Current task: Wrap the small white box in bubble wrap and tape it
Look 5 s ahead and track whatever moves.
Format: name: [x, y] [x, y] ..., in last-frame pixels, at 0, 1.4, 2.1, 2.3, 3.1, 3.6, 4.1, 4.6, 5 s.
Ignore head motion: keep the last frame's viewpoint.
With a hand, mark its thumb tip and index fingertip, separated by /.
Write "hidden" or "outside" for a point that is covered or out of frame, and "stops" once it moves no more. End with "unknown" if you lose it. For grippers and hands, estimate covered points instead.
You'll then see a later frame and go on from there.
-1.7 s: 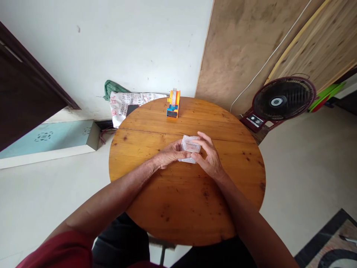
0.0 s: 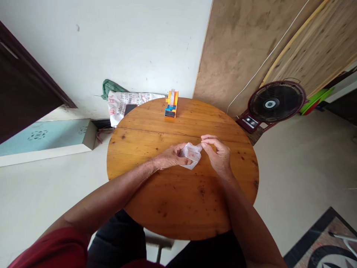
sheet of bubble wrap: [191, 156] [186, 153] [185, 151] [184, 149] [186, 150] stops
left hand: [193, 164]/[195, 154] [190, 148]/[191, 144] [185, 139]/[191, 143] [184, 138]/[190, 141] [182, 143]/[180, 139] [185, 148]/[187, 144] stops
right hand: [204, 143]/[202, 144] [194, 152]/[189, 154] [188, 160]/[186, 149] [190, 157]/[194, 140] [187, 157]/[191, 136] [189, 155]/[190, 146] [198, 147]/[198, 143] [193, 144]/[194, 138] [188, 139]/[188, 137]

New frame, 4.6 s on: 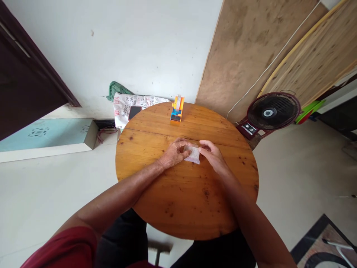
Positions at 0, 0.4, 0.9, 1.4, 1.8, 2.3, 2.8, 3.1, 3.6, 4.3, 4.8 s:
left hand: [191, 152]/[193, 148] [191, 151]/[192, 147] [191, 151]/[192, 148] [191, 151]/[192, 148] [191, 151]/[192, 148] [192, 151]/[191, 147] [188, 149]/[190, 145] [187, 148]/[191, 146] [191, 153]/[196, 150] [189, 147]/[189, 141] [192, 152]/[192, 142]
right hand: [199, 148]/[199, 142] [193, 143]/[193, 141] [196, 141]/[196, 144] [197, 146]/[195, 148] [198, 151]/[191, 154] [198, 155]/[192, 157] [204, 148]/[201, 150] [204, 149]/[199, 150] [203, 151]/[194, 151] [199, 156]/[196, 142] [193, 160]/[191, 142]

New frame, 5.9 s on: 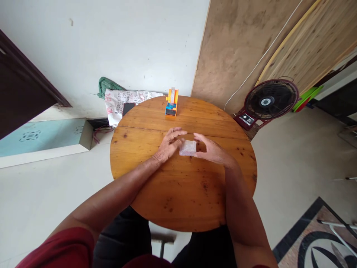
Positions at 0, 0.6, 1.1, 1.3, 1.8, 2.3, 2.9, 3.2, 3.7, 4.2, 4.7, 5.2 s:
left hand: [183, 140]/[186, 135] [178, 141]/[180, 137] [182, 140]/[182, 139] [183, 140]/[183, 139] [180, 140]/[181, 141] [179, 140]/[180, 142] [179, 141]/[181, 142] [179, 140]/[181, 142] [184, 142]/[183, 141] [191, 155]/[186, 129] [194, 161]/[191, 131] [192, 145]/[192, 139]
right hand: [195, 155]/[193, 134] [201, 155]/[198, 138] [199, 155]/[197, 139] [199, 155]/[197, 139] [200, 155]/[195, 142] [205, 138]/[200, 139] [197, 141]/[193, 142] [197, 142]/[194, 143] [193, 141]/[188, 143] [197, 137]/[194, 140] [210, 130]/[207, 132] [216, 128]/[212, 130]

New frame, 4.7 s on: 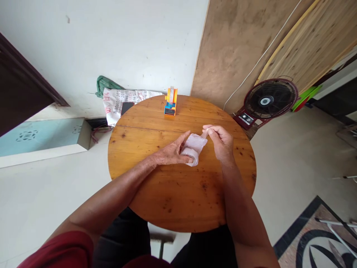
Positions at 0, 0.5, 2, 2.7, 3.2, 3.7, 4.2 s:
sheet of bubble wrap: [193, 149] [193, 151] [189, 142] [186, 141] [188, 137] [186, 139] [186, 138]
small white box: hidden hidden [183, 153] [184, 150] [187, 145] [189, 145] hidden
left hand: [193, 161]/[191, 131] [191, 145]/[191, 138] [180, 136]/[182, 131] [181, 140]/[179, 135] [171, 131]/[168, 128] [179, 144]/[186, 137] [177, 147]/[183, 140]
right hand: [210, 130]/[206, 132] [215, 127]/[212, 130] [204, 134]/[203, 137] [203, 132]/[203, 135] [208, 130]/[209, 133] [215, 129]/[215, 126] [195, 137]/[188, 139]

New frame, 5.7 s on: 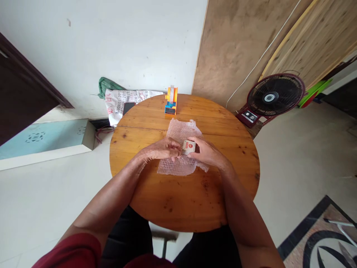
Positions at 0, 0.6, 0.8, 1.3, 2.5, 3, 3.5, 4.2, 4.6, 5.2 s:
sheet of bubble wrap: [180, 150] [187, 145] [187, 147] [179, 146] [182, 148] [182, 147] [181, 147] [176, 146] stops
small white box: [189, 147] [216, 139] [218, 142] [221, 141] [221, 141] [221, 141] [221, 141] [221, 141] [219, 131] [162, 136]
left hand: [180, 156]/[181, 160] [188, 161]/[191, 153] [186, 166]/[191, 154] [186, 163]/[190, 151] [190, 173]/[193, 146] [191, 168]/[192, 146] [190, 170]/[192, 146] [188, 168]/[190, 146] [188, 168]/[190, 145] [191, 157]/[191, 144]
right hand: [190, 155]/[185, 141] [216, 141]/[215, 134] [216, 134]/[215, 126] [177, 152]/[176, 140] [197, 139]/[197, 134] [196, 138]/[199, 134] [197, 138]/[199, 136] [221, 138]/[225, 124] [218, 137]/[218, 129] [162, 135]/[163, 138]

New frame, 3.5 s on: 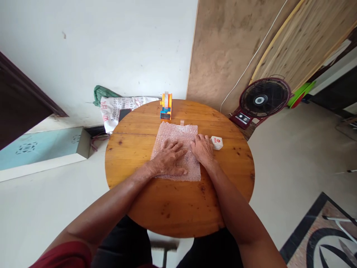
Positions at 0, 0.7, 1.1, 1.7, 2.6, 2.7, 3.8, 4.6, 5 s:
sheet of bubble wrap: [177, 151] [172, 150] [172, 149] [170, 149] [174, 152] [174, 152] [172, 152] [173, 151] [173, 149]
small white box: [217, 143] [217, 143] [212, 134] [157, 141] [180, 148] [179, 148] stops
left hand: [186, 173]/[188, 149] [185, 172]/[186, 149] [185, 171]/[186, 149] [186, 160]/[187, 148] [170, 160]/[177, 139] [170, 160]/[177, 139] [167, 156]/[177, 139] [168, 157]/[177, 140] [166, 150]/[171, 134]
right hand: [193, 142]/[194, 139] [215, 141]/[218, 127] [212, 140]/[211, 132] [157, 140]/[159, 143] [182, 155]/[180, 143] [182, 154]/[179, 143] [180, 154]/[177, 142] [180, 154]/[176, 142] [184, 145]/[181, 138]

